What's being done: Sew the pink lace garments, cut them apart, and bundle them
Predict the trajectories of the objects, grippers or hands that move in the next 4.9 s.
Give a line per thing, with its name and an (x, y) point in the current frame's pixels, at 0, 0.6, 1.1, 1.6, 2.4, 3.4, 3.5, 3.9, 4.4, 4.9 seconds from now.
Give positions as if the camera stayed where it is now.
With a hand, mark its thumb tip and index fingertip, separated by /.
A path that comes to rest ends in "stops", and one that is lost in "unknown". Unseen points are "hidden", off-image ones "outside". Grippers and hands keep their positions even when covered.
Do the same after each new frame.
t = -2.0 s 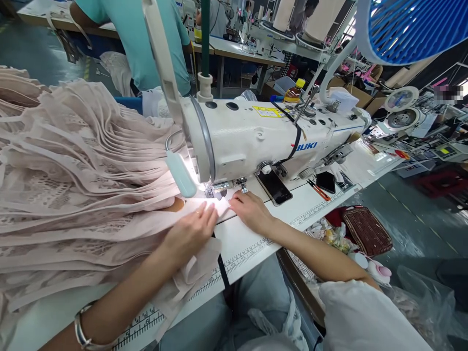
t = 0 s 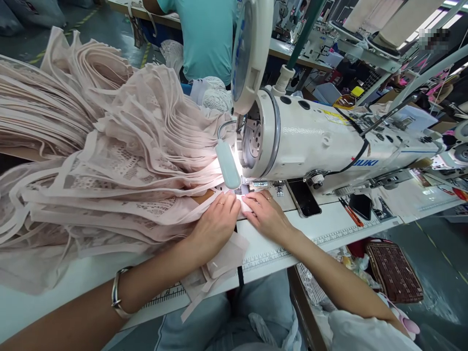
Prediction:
pink lace garment: (152, 214) (151, 212) (151, 212) (149, 212) (144, 205) (136, 205) (136, 209) (137, 213) stops
left hand: (233, 211)/(239, 207) (238, 215)/(248, 203) (237, 211)/(247, 200) (238, 209)/(245, 198) (229, 198)/(233, 197) (233, 200)/(237, 196) (236, 202)/(238, 200) (238, 206)/(234, 210) (235, 202)/(236, 206) (235, 204)/(233, 211)
right hand: (245, 209)/(241, 199) (256, 199)/(241, 192) (257, 199)/(239, 190) (257, 200)/(239, 191) (256, 200)/(241, 196) (254, 199)/(242, 194) (250, 200)/(243, 198) (245, 203)/(247, 209) (247, 201)/(245, 205) (255, 208)/(242, 206)

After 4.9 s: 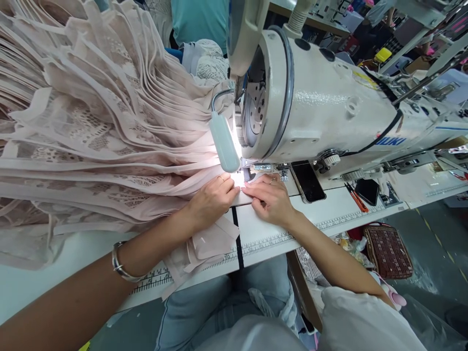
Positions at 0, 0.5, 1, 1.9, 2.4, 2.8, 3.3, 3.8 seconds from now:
pink lace garment: (128, 197) (126, 190) (128, 185) (132, 183) (127, 169) stops
left hand: (234, 189)/(233, 196) (231, 191)/(236, 187) (228, 186)/(235, 183) (229, 180)/(230, 172) (230, 181)/(231, 170) (230, 181)/(232, 172) (230, 180)/(232, 170) (231, 181)/(231, 174)
right hand: (256, 193)/(242, 191) (257, 190)/(242, 193) (253, 189)/(240, 187) (255, 184)/(242, 178) (253, 181)/(243, 182) (257, 182)/(243, 177) stops

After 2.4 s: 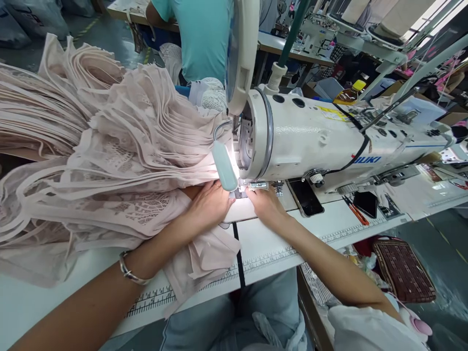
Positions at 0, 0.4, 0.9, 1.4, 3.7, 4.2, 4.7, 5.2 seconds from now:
pink lace garment: (150, 210) (150, 210) (150, 210) (150, 210) (143, 221) (152, 226) (152, 230) (147, 225)
left hand: (231, 197)/(232, 187) (231, 197)/(232, 189) (231, 197)/(232, 187) (232, 198)/(231, 190) (218, 205)/(229, 201) (233, 221)/(248, 215) (228, 216)/(240, 206) (230, 217)/(241, 205)

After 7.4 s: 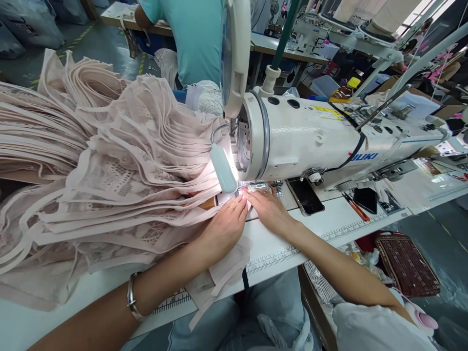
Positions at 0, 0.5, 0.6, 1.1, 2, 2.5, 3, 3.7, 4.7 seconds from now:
pink lace garment: (150, 227) (147, 226) (148, 225) (147, 223) (141, 224) (138, 230) stops
left hand: (240, 216)/(248, 203) (239, 213)/(247, 202) (239, 212)/(246, 201) (239, 209)/(244, 199) (226, 204)/(233, 201) unknown
right hand: (257, 201)/(240, 192) (257, 200)/(240, 192) (257, 199)/(240, 192) (256, 199)/(240, 193) (256, 202)/(239, 196) (257, 201)/(241, 195) (247, 204)/(247, 208) (249, 199)/(249, 206) (256, 206)/(242, 208)

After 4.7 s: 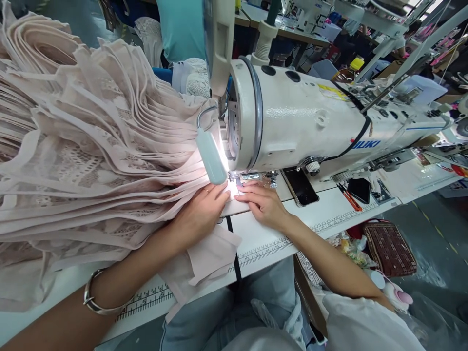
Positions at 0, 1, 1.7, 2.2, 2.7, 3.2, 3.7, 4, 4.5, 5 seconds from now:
pink lace garment: (121, 224) (121, 219) (129, 211) (125, 191) (122, 187) (123, 187) (120, 188) (121, 188) (122, 190) hidden
pink lace garment: hidden hidden hidden (133, 212) (133, 212) (133, 212) (133, 212) (133, 212) (133, 212) (156, 225)
left hand: (220, 201)/(229, 198) (225, 194)/(227, 190) (220, 193)/(219, 194) (221, 187)/(221, 182) (222, 186)/(223, 185) (223, 185)/(224, 186) (223, 185)/(222, 189) (222, 185)/(222, 189) (220, 182)/(218, 182) (169, 257)/(173, 267)
right hand: (250, 198)/(235, 200) (247, 194)/(233, 190) (248, 190)/(237, 185) (251, 191)/(239, 190) (254, 190)/(241, 188) (253, 193)/(236, 184) (253, 193)/(236, 188) (253, 194)/(236, 188) (243, 190)/(236, 186) (231, 237)/(233, 242)

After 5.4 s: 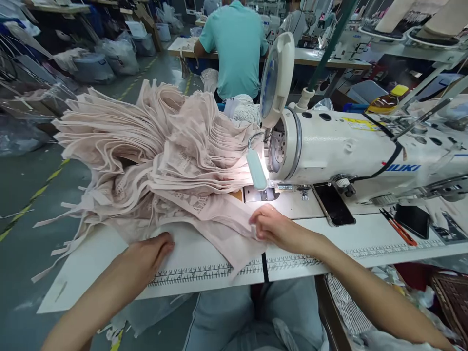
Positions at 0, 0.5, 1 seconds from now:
pink lace garment: (201, 216) (212, 191) (225, 180)
stack of pink lace garments: (201, 151) (209, 144) (218, 125)
left hand: (173, 241)/(170, 251) (201, 190)/(196, 165) (217, 162)/(218, 145)
right hand: (259, 231)/(259, 234) (228, 201)/(216, 195) (252, 211)/(252, 207)

